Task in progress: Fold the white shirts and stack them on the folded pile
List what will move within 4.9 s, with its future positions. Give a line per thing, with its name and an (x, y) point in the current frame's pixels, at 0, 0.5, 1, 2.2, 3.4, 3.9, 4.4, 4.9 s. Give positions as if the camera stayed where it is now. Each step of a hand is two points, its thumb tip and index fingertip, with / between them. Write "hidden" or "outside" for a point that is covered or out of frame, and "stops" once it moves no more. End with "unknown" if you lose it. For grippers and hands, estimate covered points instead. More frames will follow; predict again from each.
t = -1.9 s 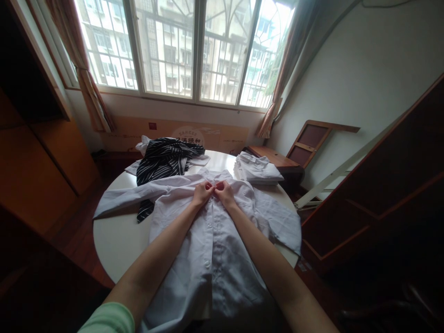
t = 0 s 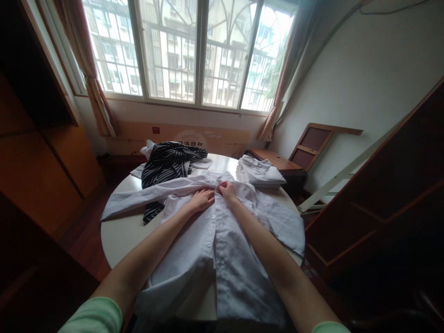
right hand: (219, 187)/(221, 185) (215, 203)/(218, 197) (217, 198)/(219, 196) stops

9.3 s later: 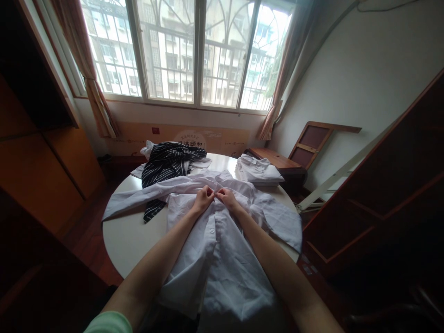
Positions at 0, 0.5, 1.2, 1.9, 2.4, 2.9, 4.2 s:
white button-up shirt: (214, 228) (215, 228) (216, 224) (213, 212) (209, 212) (211, 208) (211, 222)
left hand: (214, 194)/(213, 195) (205, 199)/(207, 198) (163, 190)/(163, 192) (180, 197)/(179, 191) (173, 238)/(166, 242) unknown
right hand: (216, 194)/(216, 196) (224, 200)/(222, 198) (273, 212)/(276, 216) (256, 206)/(256, 194) (210, 278)/(209, 269) (254, 225)/(250, 226) (240, 219)/(238, 219)

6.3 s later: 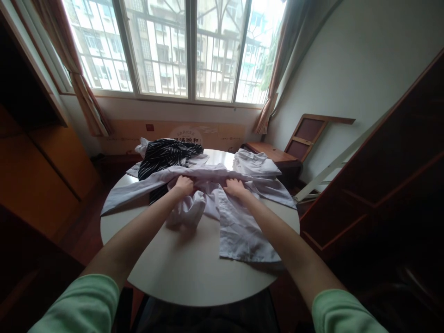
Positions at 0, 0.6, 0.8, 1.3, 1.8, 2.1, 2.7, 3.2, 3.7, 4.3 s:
left hand: (199, 185)/(197, 181) (206, 201)/(198, 199) (200, 201)/(194, 200) (194, 185)/(190, 186) (204, 188)/(199, 192) (211, 203)/(204, 204) (209, 200)/(208, 201) stops
right hand: (222, 186)/(225, 182) (226, 196)/(225, 190) (230, 192)/(228, 189) (213, 213)/(214, 215) (220, 204)/(228, 204) (227, 199)/(225, 198) (210, 198)/(212, 199) (212, 200)/(213, 199) stops

